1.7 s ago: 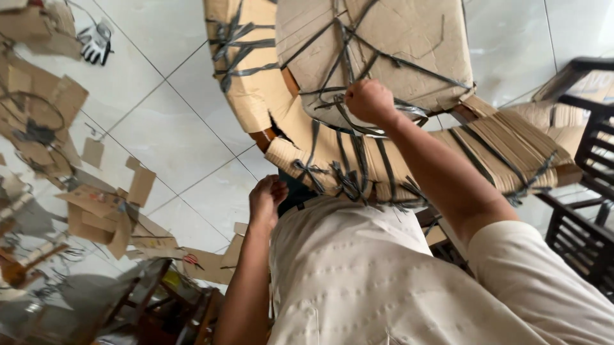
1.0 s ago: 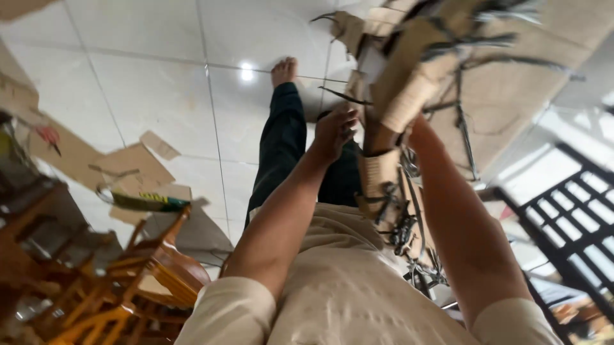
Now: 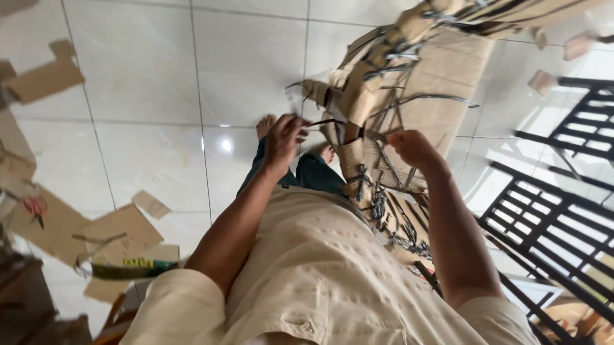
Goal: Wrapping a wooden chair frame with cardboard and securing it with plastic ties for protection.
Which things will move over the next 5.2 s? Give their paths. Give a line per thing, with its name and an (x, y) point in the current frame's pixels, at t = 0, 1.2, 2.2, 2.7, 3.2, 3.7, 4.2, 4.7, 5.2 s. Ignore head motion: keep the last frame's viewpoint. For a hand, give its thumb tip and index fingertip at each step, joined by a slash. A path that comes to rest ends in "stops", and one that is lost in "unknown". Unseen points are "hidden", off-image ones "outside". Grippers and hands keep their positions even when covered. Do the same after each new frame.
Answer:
dark plastic tie strip: (350, 127) (375, 130) (369, 131) (362, 114) (355, 125) (356, 123) (359, 135) (370, 144) (358, 121)
left hand: (301, 114)/(303, 118) (392, 124)/(396, 122) (371, 138)/(355, 148) (360, 119)/(348, 133) (358, 108)/(352, 111) (346, 133)/(346, 132) (344, 132)/(332, 137) (364, 138)/(366, 136) (369, 137)/(361, 142)
right hand: (389, 137)/(388, 142) (363, 137)/(358, 136) (385, 132)/(384, 116) (357, 138)/(367, 120) (354, 138)/(355, 142) (362, 136)/(362, 139) (382, 148)/(384, 152) (389, 155)/(387, 158) (364, 128)/(358, 124)

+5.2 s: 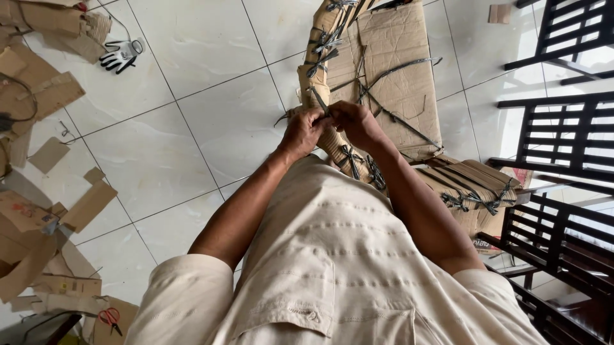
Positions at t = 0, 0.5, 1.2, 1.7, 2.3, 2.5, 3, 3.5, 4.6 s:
dark plastic tie strip: (398, 66) (398, 66) (398, 66) (398, 66) (398, 66) (398, 66) (398, 66) (398, 66) (442, 30)
left hand: (337, 116)/(334, 124) (320, 109)/(316, 105) (322, 124)/(322, 107) (320, 119)/(321, 119) (321, 123)/(319, 128) (324, 126)/(318, 130) (321, 110)/(296, 92) (315, 76)/(296, 48) (327, 69)/(304, 46)
right hand: (333, 113)/(326, 112) (327, 119)/(328, 114) (325, 120)/(324, 118) (328, 119)/(326, 119) (326, 121)/(326, 120) (328, 118)/(327, 118) (369, 118)/(367, 116) (406, 128)/(404, 127) (374, 74)/(371, 61)

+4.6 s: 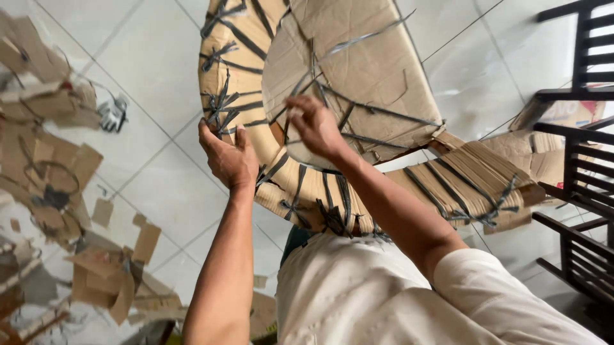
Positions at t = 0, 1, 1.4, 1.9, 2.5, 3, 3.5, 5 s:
dark plastic tie strip: (353, 41) (302, 230) (282, 291) (271, 261) (448, 186) (321, 171) (310, 157) (277, 190)
left hand: (239, 131)/(202, 121) (174, 268)/(191, 263) (181, 287)/(199, 283) (205, 263)/(221, 259) (275, 214)/(274, 214) (292, 212)/(289, 208) (282, 211)/(277, 202) (255, 230)/(264, 230)
right hand: (289, 120)/(283, 104) (364, 245)/(358, 238) (360, 275)/(358, 262) (298, 300)/(295, 294) (430, 99)/(423, 100) (309, 163)/(311, 164) (314, 147)/(318, 155) (265, 210)/(276, 205)

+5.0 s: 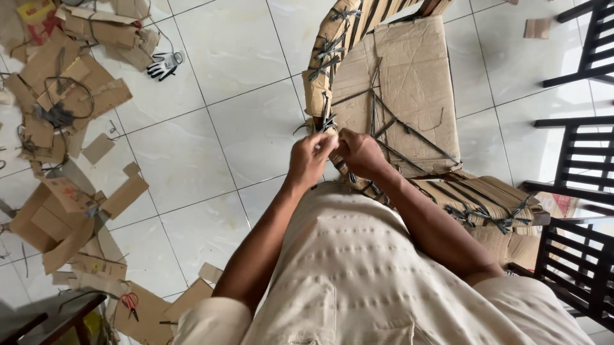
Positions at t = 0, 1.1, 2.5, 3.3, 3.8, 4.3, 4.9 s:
left hand: (337, 140)/(337, 150) (327, 149)/(331, 142) (333, 139)/(334, 145) (333, 130)/(329, 142) (328, 122)/(326, 136) (325, 125)/(330, 115) (333, 152)/(329, 151)
right hand: (333, 144)/(339, 146) (331, 146)/(331, 146) (343, 136)/(342, 139) (330, 147)/(332, 135) (330, 148)/(332, 139) (334, 145)/(330, 146) (332, 144)/(333, 147)

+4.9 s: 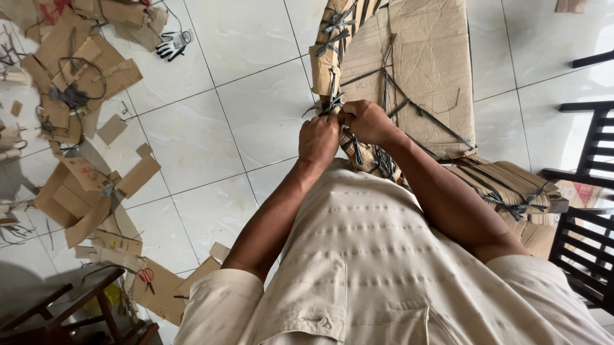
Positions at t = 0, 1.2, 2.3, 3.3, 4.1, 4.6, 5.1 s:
dark plastic tie strip: (342, 120) (332, 120) (345, 112) (333, 109) (341, 111) (335, 113) (336, 116)
left hand: (340, 129)/(336, 128) (331, 127)/(333, 139) (346, 119)/(345, 117) (337, 110)/(338, 111) (335, 109)/(328, 101) (335, 119)/(331, 100) (333, 116)/(334, 116)
right hand: (339, 120)/(339, 124) (339, 118)/(338, 120) (352, 93)/(345, 101) (346, 115)/(340, 112) (341, 114)/(340, 108) (340, 119)/(337, 114) (338, 119)/(336, 118)

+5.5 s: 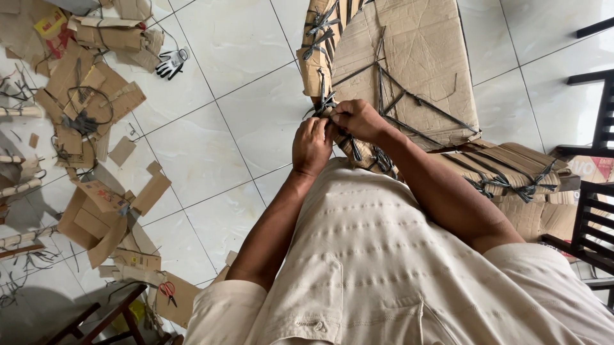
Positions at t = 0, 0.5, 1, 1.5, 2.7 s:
left hand: (332, 126)/(328, 122) (322, 130)/(322, 133) (329, 89)/(310, 77) (321, 71)/(298, 65) (323, 65)/(302, 59)
right hand: (332, 119)/(331, 118) (337, 121)/(341, 120) (432, 111)/(430, 115) (409, 137)/(410, 142) (434, 139)/(432, 147)

